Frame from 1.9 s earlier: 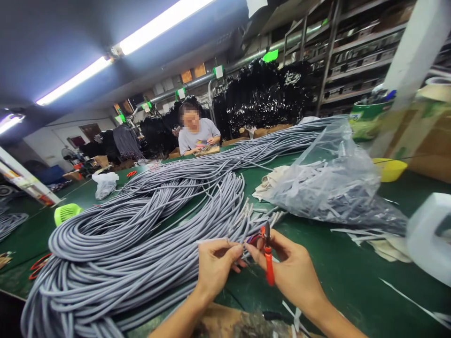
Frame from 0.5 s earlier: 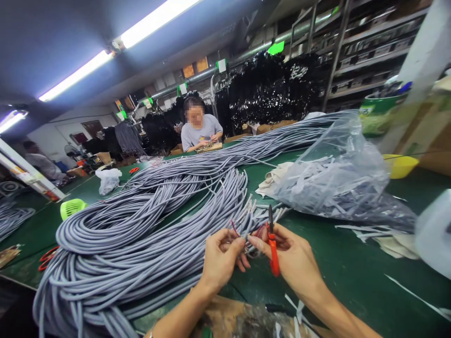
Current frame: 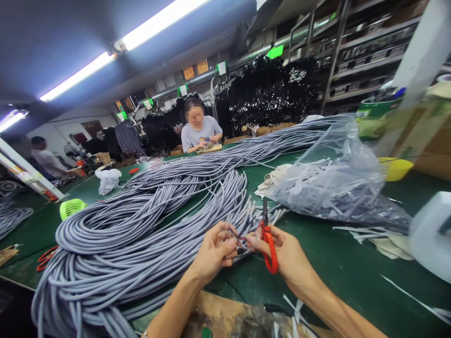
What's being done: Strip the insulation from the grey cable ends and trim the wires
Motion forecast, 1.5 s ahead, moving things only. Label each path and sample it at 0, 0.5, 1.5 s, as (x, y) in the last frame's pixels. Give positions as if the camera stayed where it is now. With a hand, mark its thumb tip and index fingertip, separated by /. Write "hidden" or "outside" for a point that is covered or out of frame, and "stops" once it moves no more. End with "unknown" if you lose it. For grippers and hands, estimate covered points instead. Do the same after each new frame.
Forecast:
red-handled scissors: (267, 237) (264, 240) (254, 258)
grey cable: (238, 240) (238, 241) (228, 239)
left hand: (241, 240)/(234, 237) (242, 236)/(232, 234) (225, 238)/(233, 254)
right hand: (245, 243)/(258, 238) (241, 249)/(252, 241) (241, 248)/(250, 256)

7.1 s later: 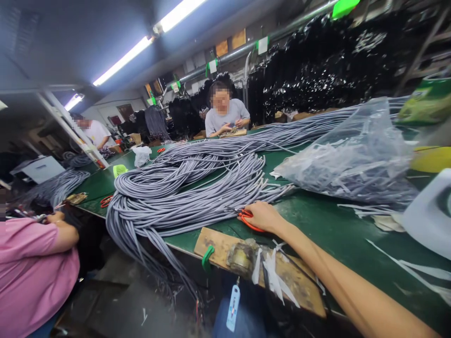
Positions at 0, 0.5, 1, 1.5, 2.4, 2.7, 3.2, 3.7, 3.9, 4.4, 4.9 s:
red-handled scissors: (247, 218) (248, 219) (292, 219) (283, 217) stops
grey cable: hidden hidden hidden hidden hidden hidden (178, 209) (54, 171) (206, 156) (268, 179) (275, 185)
thin black tube: hidden hidden hidden hidden hidden hidden (249, 218) (251, 218) (258, 214) (283, 200) (323, 178)
right hand: (239, 215)/(248, 218) (243, 216)/(250, 219) (285, 214)/(281, 216) (264, 212)/(258, 216) (258, 213)/(253, 216) (258, 216)/(260, 221) (248, 205)/(250, 209) (252, 206)/(251, 212) (256, 189)/(257, 197) (287, 164)/(289, 177) (287, 167)/(284, 180)

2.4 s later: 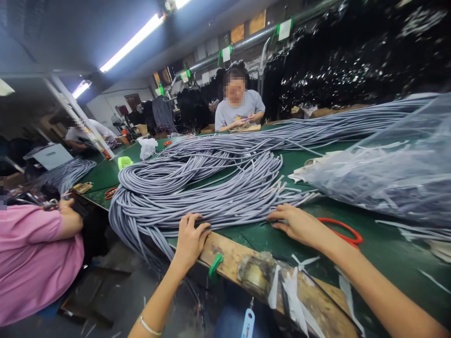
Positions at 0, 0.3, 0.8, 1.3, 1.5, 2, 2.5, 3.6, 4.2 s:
grey cable: hidden hidden (184, 209) (43, 164) (225, 155) (297, 185) (308, 195) (304, 173) (308, 180)
thin black tube: hidden hidden (266, 227) (267, 226) (277, 223) (315, 212) (384, 193) hidden hidden
left hand: (206, 228)/(209, 225) (206, 228)/(204, 227) (182, 209)/(184, 209) (55, 164)/(65, 148) (215, 163)/(221, 169) (278, 192)/(290, 192) (297, 198)/(307, 199) (299, 174)/(311, 172) (303, 182)/(316, 175)
right hand: (275, 221)/(268, 223) (275, 224)/(277, 230) (266, 212)/(268, 216) (269, 213)/(267, 219) (281, 197)/(279, 205) (331, 171)/(327, 186) (331, 175)/(320, 188) (328, 177)/(311, 189) (318, 181)/(308, 195)

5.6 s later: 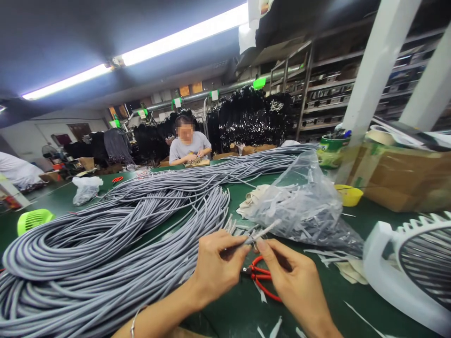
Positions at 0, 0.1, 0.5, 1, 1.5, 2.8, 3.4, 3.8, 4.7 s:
grey cable: (250, 240) (250, 243) (239, 234) (247, 244) (248, 248) (247, 241) (247, 238) (248, 245) (244, 232)
left hand: (247, 243)/(251, 243) (247, 243)/(252, 245) (237, 237)/(242, 236) (242, 247)/(248, 245) (244, 250)/(250, 251) (242, 242)/(248, 246) (241, 245)/(250, 238) (242, 249)/(253, 243) (237, 235)/(246, 234)
right hand: (257, 242)/(251, 254) (257, 246)/(252, 253) (264, 244)/(262, 253) (257, 245)/(254, 257) (258, 245)/(255, 255) (256, 242)/(253, 256) (253, 241)/(252, 257) (255, 255)/(247, 259) (262, 242)/(261, 246)

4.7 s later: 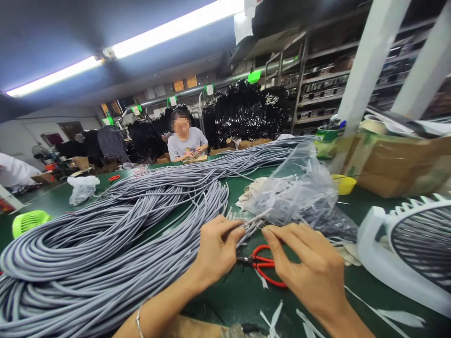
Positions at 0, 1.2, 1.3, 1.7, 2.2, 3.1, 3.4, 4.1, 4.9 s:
grey cable: (246, 223) (249, 233) (216, 206) (236, 227) (245, 244) (244, 243) (243, 244) (245, 246) (248, 240)
left hand: (239, 227)/(248, 225) (238, 222)/(245, 230) (223, 208)/(227, 222) (241, 217)/(238, 239) (243, 237)/(238, 258) (245, 236)/(241, 246) (238, 247)/(242, 250) (236, 248)/(245, 249) (240, 241)/(246, 246)
right hand: (265, 231)/(264, 235) (250, 261)/(250, 275) (237, 296)/(249, 319) (269, 237)/(264, 249) (260, 247)/(255, 263) (265, 255)/(263, 266) (265, 254)/(259, 260) (263, 255)/(260, 260) (316, 224)/(315, 233)

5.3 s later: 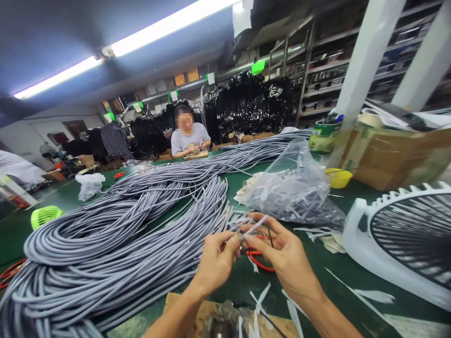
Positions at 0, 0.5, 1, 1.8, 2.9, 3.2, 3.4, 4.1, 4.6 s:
grey cable: (244, 236) (242, 240) (242, 239) (228, 234) (240, 239) (240, 238) (244, 244) (233, 234) (235, 236)
left hand: (243, 233)/(242, 255) (243, 237)/(240, 233) (242, 239)/(228, 242) (229, 225)/(232, 229) (233, 241)/(237, 244) (233, 241)/(239, 243) (239, 245)/(243, 250) (226, 237)/(232, 237) (231, 239)/(236, 239)
right hand: (246, 235)/(248, 217) (251, 228)/(258, 222) (243, 236)/(243, 214) (248, 231)/(247, 242) (245, 235)/(245, 217) (246, 237)/(257, 219) (258, 230)/(269, 216) (249, 233)/(253, 241) (245, 234)/(252, 246)

